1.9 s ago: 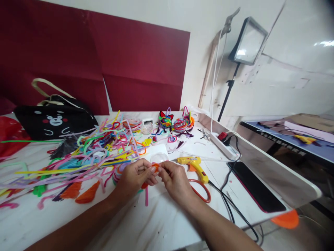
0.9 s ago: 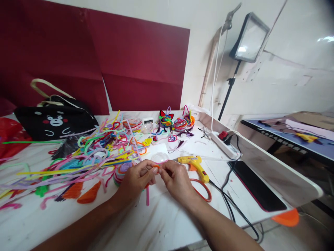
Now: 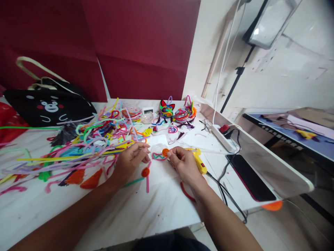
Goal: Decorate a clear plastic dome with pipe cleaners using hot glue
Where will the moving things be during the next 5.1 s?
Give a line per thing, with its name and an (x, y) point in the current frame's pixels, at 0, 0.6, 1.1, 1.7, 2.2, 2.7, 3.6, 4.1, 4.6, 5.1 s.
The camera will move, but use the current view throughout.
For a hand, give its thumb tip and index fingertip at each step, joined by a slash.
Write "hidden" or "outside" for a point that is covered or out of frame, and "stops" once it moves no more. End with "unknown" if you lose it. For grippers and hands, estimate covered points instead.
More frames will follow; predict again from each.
orange pipe cleaner coil: (165, 152) (159, 161) (158, 160) (158, 161) (157, 159) (156, 161) (156, 162) (156, 164) (155, 158) (154, 156)
left hand: (149, 150)/(149, 149) (158, 162)/(161, 159) (158, 159)/(157, 159) (156, 159)/(156, 160) (158, 158)/(155, 159) (157, 158)/(154, 160) (157, 159)/(154, 162) (157, 161)/(155, 164) (156, 155)/(153, 157) (154, 152)/(151, 154)
right hand: (166, 153)/(168, 159) (159, 162)/(165, 167) (154, 164)/(161, 165) (155, 163)/(161, 166) (156, 163)/(158, 163) (156, 162)/(159, 163) (158, 162)/(158, 165) (160, 164)/(158, 167) (164, 157)/(164, 156) (196, 161)/(199, 162)

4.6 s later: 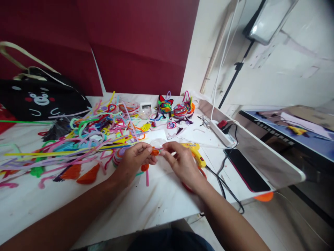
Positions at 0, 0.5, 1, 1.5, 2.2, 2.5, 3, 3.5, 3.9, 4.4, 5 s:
yellow hot glue gun: (194, 149) (193, 148) (200, 137) (189, 132) (186, 140) (187, 143) (187, 148) stops
left hand: (156, 149)/(152, 150) (153, 145)/(150, 147) (149, 145)/(148, 145) (151, 146)/(150, 145) (156, 149)/(153, 148) (157, 149)/(153, 148) (158, 150)/(155, 146) (158, 151)/(155, 147) (159, 152)/(156, 148) (159, 152)/(156, 150) (159, 152)/(156, 150)
right hand: (164, 150)/(163, 149) (195, 155)/(198, 156) (203, 143)/(205, 148) (189, 143)/(192, 141) (185, 152)/(186, 148) (187, 155)/(186, 151) (187, 161)/(185, 154) (187, 163)/(183, 156) (188, 163)/(183, 157) (188, 163)/(187, 158) (188, 162)/(187, 157)

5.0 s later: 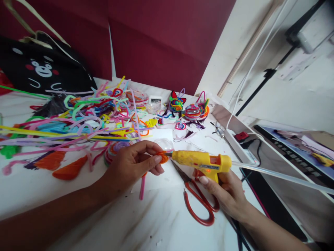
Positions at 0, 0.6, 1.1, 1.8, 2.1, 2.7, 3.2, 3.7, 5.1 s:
orange pipe cleaner coil: (162, 158) (162, 158) (162, 158) (162, 159) (164, 161) (166, 167) (165, 169) stops
yellow hot glue gun: (204, 163) (204, 163) (203, 165) (207, 151) (206, 153) (208, 159) stops
left hand: (165, 158)/(162, 154) (165, 158)/(161, 156) (165, 157)/(161, 155) (166, 157)/(161, 157) (167, 159)/(162, 158) (168, 167)/(165, 164) (167, 167)/(165, 165) (167, 170)/(166, 167) (167, 172)/(165, 178)
right hand: (201, 179)/(200, 171) (201, 180)/(200, 173) (201, 181)/(196, 171) (203, 159)/(203, 157) (201, 156)/(205, 161) (183, 174)/(180, 167) (171, 169)/(167, 173) (172, 168)/(172, 177) (170, 170)/(173, 178)

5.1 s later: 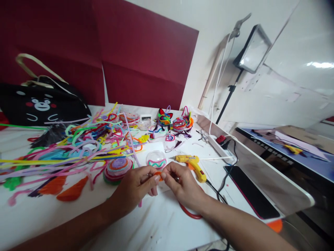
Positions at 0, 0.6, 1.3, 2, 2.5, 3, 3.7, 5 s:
orange pipe cleaner coil: (159, 176) (158, 175) (158, 175) (159, 172) (157, 170) (156, 169) (156, 171) (156, 168)
yellow hot glue gun: (192, 162) (192, 162) (192, 162) (192, 162) (192, 162) (192, 162) (190, 162) (195, 157)
left hand: (160, 176)/(160, 183) (160, 178)/(160, 173) (158, 180)/(160, 173) (161, 178)/(160, 171) (162, 172)/(159, 166) (161, 170)/(160, 165) (161, 168)/(159, 166) (161, 168)/(155, 163)
right hand: (162, 174)/(166, 181) (162, 173)/(165, 180) (161, 172)/(164, 179) (164, 168)/(164, 175) (165, 166)/(164, 170) (166, 166)/(165, 168) (181, 164)/(180, 164) (194, 168)/(195, 168)

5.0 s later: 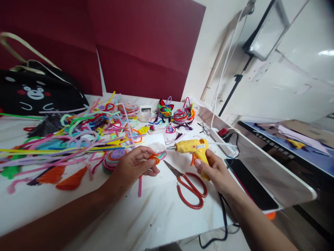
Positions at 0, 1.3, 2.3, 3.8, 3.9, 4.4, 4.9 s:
orange pipe cleaner coil: (155, 160) (157, 162) (157, 162) (157, 163) (157, 164) (158, 165) (159, 168)
yellow hot glue gun: (196, 149) (192, 158) (191, 159) (192, 156) (193, 155) (195, 152) (194, 155)
left hand: (160, 161)/(155, 155) (161, 162)/(157, 157) (161, 162)/(156, 159) (161, 163)/(157, 161) (161, 163)/(157, 161) (162, 165)/(158, 164) (163, 169)/(159, 166)
right hand: (195, 161)/(196, 160) (190, 171)/(192, 161) (190, 171)/(192, 162) (190, 168)/(191, 157) (191, 166)/(194, 158) (196, 159)/(198, 159) (165, 177)/(163, 169)

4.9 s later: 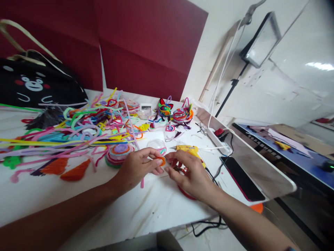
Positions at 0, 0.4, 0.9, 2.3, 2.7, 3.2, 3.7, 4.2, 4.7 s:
left hand: (165, 162)/(161, 159) (164, 161)/(161, 160) (164, 164)/(163, 160) (163, 163)/(163, 169) (161, 159)/(163, 165) (164, 164)/(164, 169) (164, 165)/(164, 169) (163, 170)/(165, 161) (162, 167)/(164, 160)
right hand: (168, 169)/(165, 162) (165, 165)/(163, 166) (166, 165)/(166, 168) (165, 165)/(168, 169) (166, 163)/(168, 165) (164, 166)/(167, 167) (164, 168)/(167, 169) (163, 166)/(167, 167) (165, 164)/(167, 165)

